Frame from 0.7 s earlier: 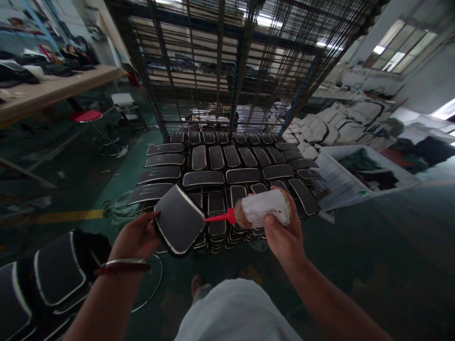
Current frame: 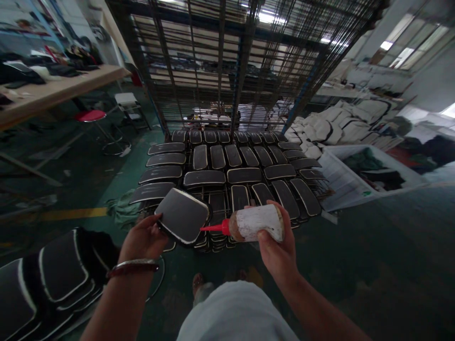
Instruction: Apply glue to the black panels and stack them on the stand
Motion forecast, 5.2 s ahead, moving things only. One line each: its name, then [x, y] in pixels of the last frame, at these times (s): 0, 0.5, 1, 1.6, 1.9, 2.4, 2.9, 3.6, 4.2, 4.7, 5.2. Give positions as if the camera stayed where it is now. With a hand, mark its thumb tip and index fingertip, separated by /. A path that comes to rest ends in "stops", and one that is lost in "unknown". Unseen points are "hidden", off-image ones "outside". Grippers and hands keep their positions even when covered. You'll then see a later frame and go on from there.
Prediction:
glue bottle with red nozzle: [252, 224] [235, 223] [219, 217] [237, 218] [232, 222] [277, 175] [272, 179] [267, 191] [257, 207] [253, 221] [247, 226]
black panel with white edging: [182, 216] [176, 200] [188, 204] [208, 210] [205, 212] [195, 221] [193, 223] [198, 223] [196, 225] [193, 221] [187, 214]
right hand: [258, 231]/[270, 204] [246, 219]/[242, 215] [232, 210]/[225, 207] [246, 209]/[238, 208] [241, 214]/[232, 211] [284, 178]/[288, 160] [279, 179]/[282, 165] [273, 189]/[277, 180] [263, 209]/[270, 190] [260, 229]/[265, 197] [251, 230]/[259, 207]

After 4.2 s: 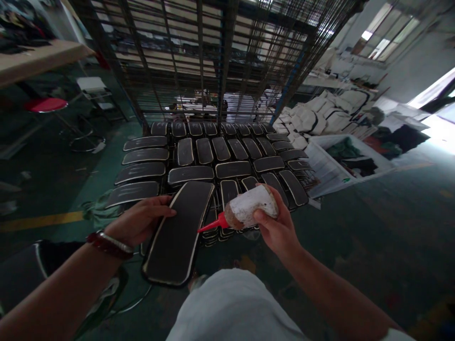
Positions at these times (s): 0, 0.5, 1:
glue bottle with red nozzle: [247, 208] [243, 226] [236, 230]
black panel with white edging: [180, 232] [177, 227] [171, 219]
left hand: [182, 215]/[187, 203] [175, 211]/[181, 201] [159, 211]/[163, 200]
right hand: [253, 212]/[260, 189] [251, 236]/[255, 198] [241, 235]/[249, 208]

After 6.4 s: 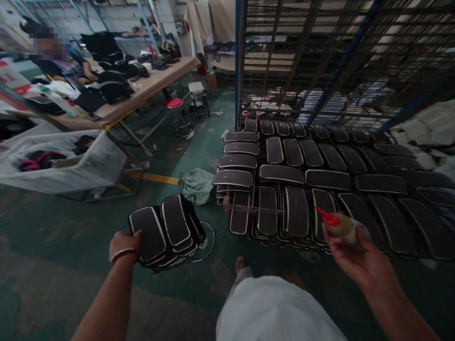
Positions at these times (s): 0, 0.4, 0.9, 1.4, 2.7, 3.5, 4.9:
glue bottle with red nozzle: [345, 228] [348, 230] [359, 218] [439, 204] outside [424, 214] [416, 221]
black panel with white edging: hidden [143, 234] [185, 227] [295, 258] [308, 248] [309, 237] [278, 200]
right hand: [347, 230]/[342, 222] [350, 231]/[344, 222] [374, 217]/[367, 210] outside/[444, 179] outside [452, 219]/[435, 198] [439, 234]/[440, 200]

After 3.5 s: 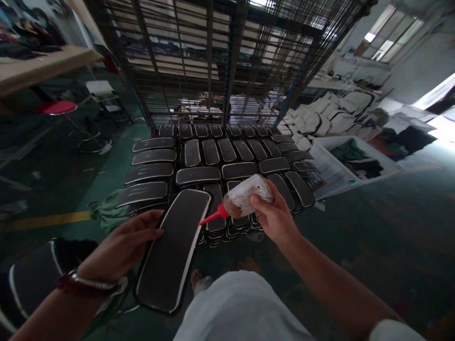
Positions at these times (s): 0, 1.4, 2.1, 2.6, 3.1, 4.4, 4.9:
glue bottle with red nozzle: [245, 197] [239, 204] [240, 196] [207, 214] [210, 202] [275, 182] [275, 188]
black panel with white edging: [174, 249] [159, 217] [164, 210] [186, 191] [173, 202] [191, 240] [187, 247]
left hand: [171, 235]/[171, 215] [141, 225]/[127, 218] [145, 221]/[133, 215] [189, 202]/[182, 205] [198, 212]/[196, 208] [179, 244]/[195, 228] [177, 248]/[191, 229]
right hand: [250, 197]/[255, 181] [244, 212]/[254, 183] [243, 204]/[256, 178] [218, 206]/[211, 206] [217, 193]/[213, 196] [283, 185]/[284, 165] [282, 192]/[283, 164]

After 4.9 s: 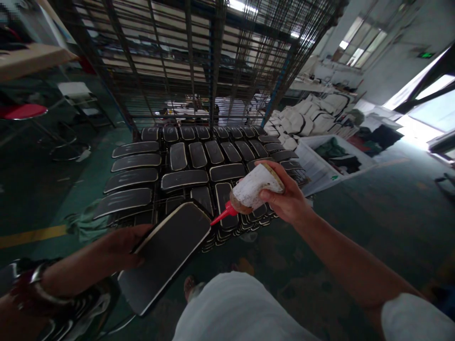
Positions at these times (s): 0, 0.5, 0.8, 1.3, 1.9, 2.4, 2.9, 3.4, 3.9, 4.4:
glue bottle with red nozzle: [252, 189] [254, 186] [253, 190] [243, 207] [232, 233] [229, 241] [221, 194] [223, 202] [219, 201] [241, 205]
black panel with white edging: [166, 257] [168, 254] [168, 254] [169, 254] [165, 253] [158, 241] [180, 235] [177, 238] [174, 241] [115, 264]
left hand: [155, 258]/[172, 237] [158, 256]/[176, 232] [161, 254]/[176, 234] [162, 248]/[175, 230] [159, 242]/[172, 225] [153, 236]/[158, 220] [172, 237]/[179, 219] [172, 238]/[177, 222] [170, 241]/[174, 226] [114, 277]/[114, 249]
right hand: [258, 193]/[260, 165] [260, 184]/[265, 173] [258, 188]/[264, 177] [248, 207]/[254, 190] [238, 241]/[243, 205] [235, 252]/[239, 212] [226, 193]/[233, 180] [223, 211]/[231, 183] [221, 209]/[229, 188] [245, 202]/[241, 200]

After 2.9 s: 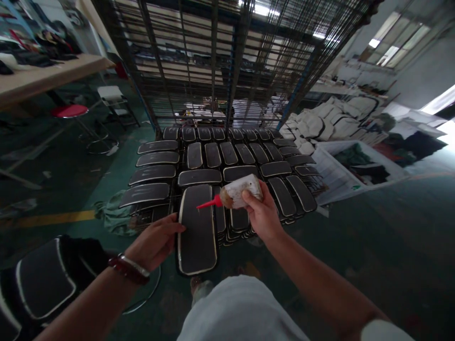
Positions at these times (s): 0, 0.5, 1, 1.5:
glue bottle with red nozzle: [238, 193] [240, 202] [235, 200] [255, 207]
black panel with white edging: [197, 229] [195, 232] [191, 234] [139, 248]
left hand: [190, 230]/[196, 214] [190, 231]/[195, 217] [188, 234]/[192, 220] [137, 260]/[138, 235]
right hand: [243, 193]/[249, 181] [240, 210]/[248, 183] [237, 208]/[245, 189] [260, 203]/[255, 201]

